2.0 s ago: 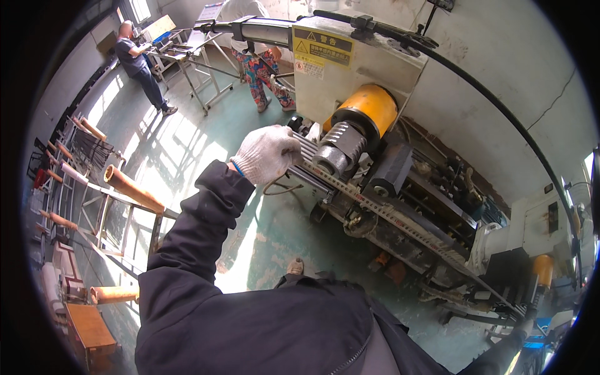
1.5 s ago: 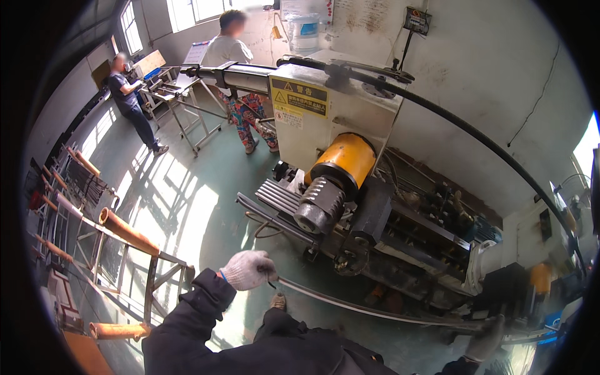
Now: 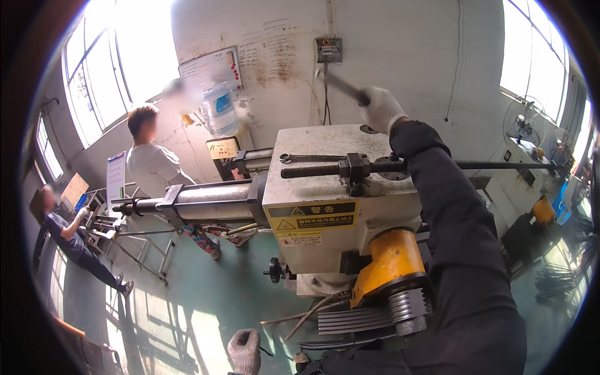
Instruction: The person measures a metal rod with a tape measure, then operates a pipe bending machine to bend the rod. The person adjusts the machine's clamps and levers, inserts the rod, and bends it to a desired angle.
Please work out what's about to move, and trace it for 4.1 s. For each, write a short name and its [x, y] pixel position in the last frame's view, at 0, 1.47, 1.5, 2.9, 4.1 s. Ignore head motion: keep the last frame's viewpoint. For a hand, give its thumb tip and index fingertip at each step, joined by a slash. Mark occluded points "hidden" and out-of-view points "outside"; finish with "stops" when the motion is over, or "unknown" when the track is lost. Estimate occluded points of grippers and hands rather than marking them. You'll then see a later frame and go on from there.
adjustable wrench: [345, 87] [380, 112] [380, 114] [340, 132] [341, 166]
left hand: [254, 331]/[257, 333] [281, 159]/[278, 164] [281, 159]/[279, 164] stops
right hand: [360, 100]/[361, 98] [357, 34]/[360, 39] [362, 40]/[364, 42] [380, 37]/[372, 81] [434, 141]/[399, 170]

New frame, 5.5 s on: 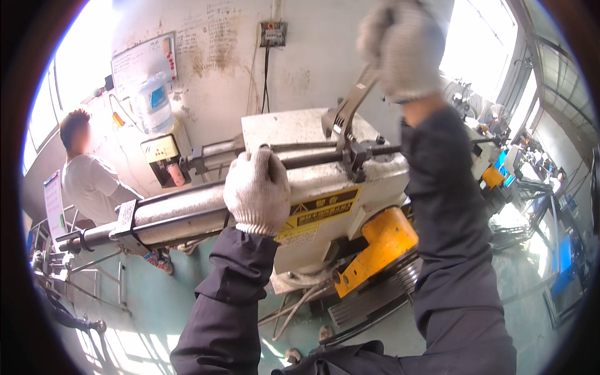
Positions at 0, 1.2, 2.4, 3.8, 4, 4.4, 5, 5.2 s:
tape measure: hidden hidden [387, 356] [495, 256] [500, 254] [496, 254] [402, 303] [371, 318]
left hand: [273, 156]/[271, 158] [271, 158]/[268, 157] [397, 356]/[384, 341] [462, 274]/[467, 267] [463, 275]/[466, 271] [458, 275]/[460, 275] [446, 291]/[447, 290] [426, 310]/[427, 310]
right hand: outside/[389, 29] [262, 126]/[272, 118] [393, 357]/[391, 352] [506, 203]/[503, 202] [506, 203]/[503, 201] [505, 202]/[503, 201] [501, 197]/[500, 201] [504, 195]/[501, 197]

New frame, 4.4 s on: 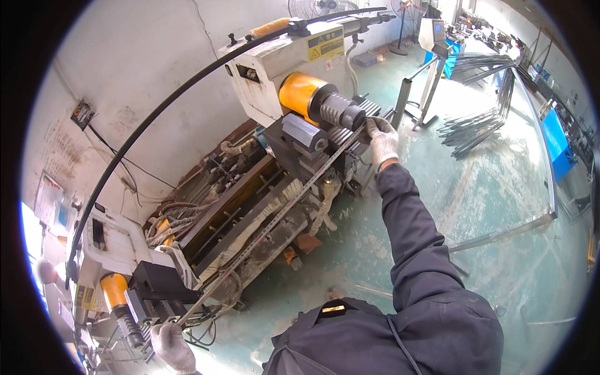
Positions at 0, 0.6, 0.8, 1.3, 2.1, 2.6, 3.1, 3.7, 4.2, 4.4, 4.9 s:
tape measure: [176, 325] [173, 338] [166, 345] [155, 331] [196, 343] outside outside outside outside outside outside
left hand: [175, 329]/[174, 331] [161, 344]/[159, 344] [152, 354]/[150, 355] [142, 348]/[139, 346] [177, 360]/[176, 361] outside outside outside outside outside outside
right hand: [369, 119]/[366, 119] [384, 105]/[392, 109] [387, 98]/[388, 103] [370, 90]/[365, 97] [378, 114]/[375, 112] [253, 341]/[254, 335] [194, 368]/[190, 358] [163, 309]/[160, 296] [155, 304]/[151, 292] [141, 286]/[140, 278] [147, 290]/[145, 278]

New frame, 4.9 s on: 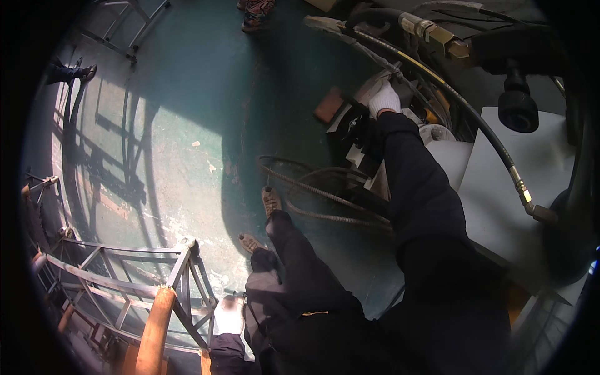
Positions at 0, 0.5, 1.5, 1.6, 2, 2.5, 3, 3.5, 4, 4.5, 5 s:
tape measure: [237, 300] [241, 298] [250, 289] [251, 288] [250, 286] [249, 298] [263, 337] [317, 370] [446, 359] [480, 341] [483, 339]
left hand: [240, 298]/[239, 305] [241, 292]/[243, 297] [250, 287]/[249, 290] [251, 287]/[250, 290] [251, 286]/[250, 289] [250, 297]/[251, 300] [264, 334]/[261, 332] [302, 347]/[302, 345] [437, 351]/[439, 351] [480, 339]/[480, 341] [481, 335]/[482, 336]
right hand: [366, 91]/[383, 80] [356, 107]/[368, 91] [354, 120]/[374, 104] [348, 131]/[374, 113] [356, 115]/[367, 101] [355, 118]/[364, 113] [270, 338]/[271, 333] [414, 343]/[414, 340] [478, 329]/[478, 326] [494, 308]/[494, 306] [495, 307]/[495, 305]

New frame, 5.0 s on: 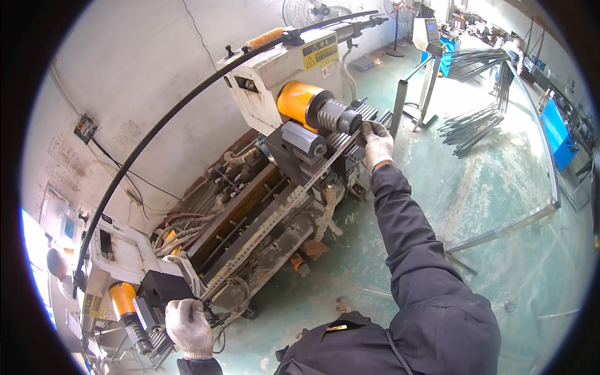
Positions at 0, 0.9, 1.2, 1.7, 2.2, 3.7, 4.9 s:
tape measure: [201, 306] [163, 353] [162, 347] [163, 341] [162, 339] outside outside
left hand: [197, 307]/[196, 308] [153, 360]/[151, 360] [150, 357]/[147, 354] [149, 355]/[149, 353] [150, 353]/[148, 351] outside outside
right hand: [364, 123]/[363, 123] [377, 99]/[376, 103] [364, 97]/[369, 103] [354, 100]/[364, 104] [352, 101]/[358, 106] [178, 347]/[172, 332] [181, 354]/[186, 352]

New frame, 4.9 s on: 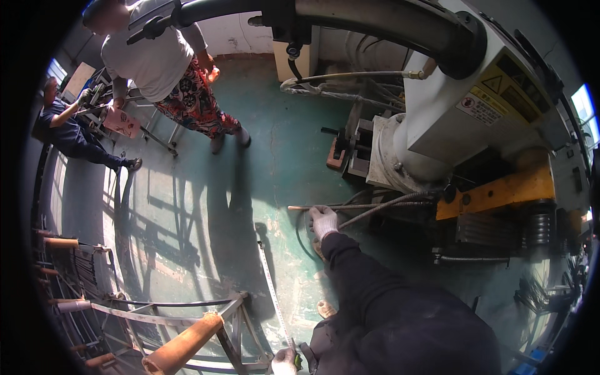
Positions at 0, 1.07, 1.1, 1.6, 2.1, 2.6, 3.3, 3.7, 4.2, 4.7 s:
tape measure: [294, 358] [473, 331] [484, 326] [552, 278] [557, 267] [533, 257] [434, 235] [498, 289] [476, 283] [569, 296]
left hand: [295, 354]/[294, 350] [418, 312]/[414, 311] [428, 309]/[424, 307] [543, 272]/[546, 273] [551, 266]/[553, 266] [550, 266]/[552, 268] [504, 271]/[503, 265] [485, 288]/[488, 282] [478, 282]/[474, 277] [511, 289]/[514, 277]
right hand: [315, 206]/[318, 208] [549, 295]/[545, 291] [551, 293]/[548, 288] [566, 265]/[565, 262] [568, 253]/[567, 251] [557, 251]/[559, 250] [566, 242]/[562, 238] [555, 259]/[555, 256] [556, 273]/[552, 269] [568, 256]/[568, 253]

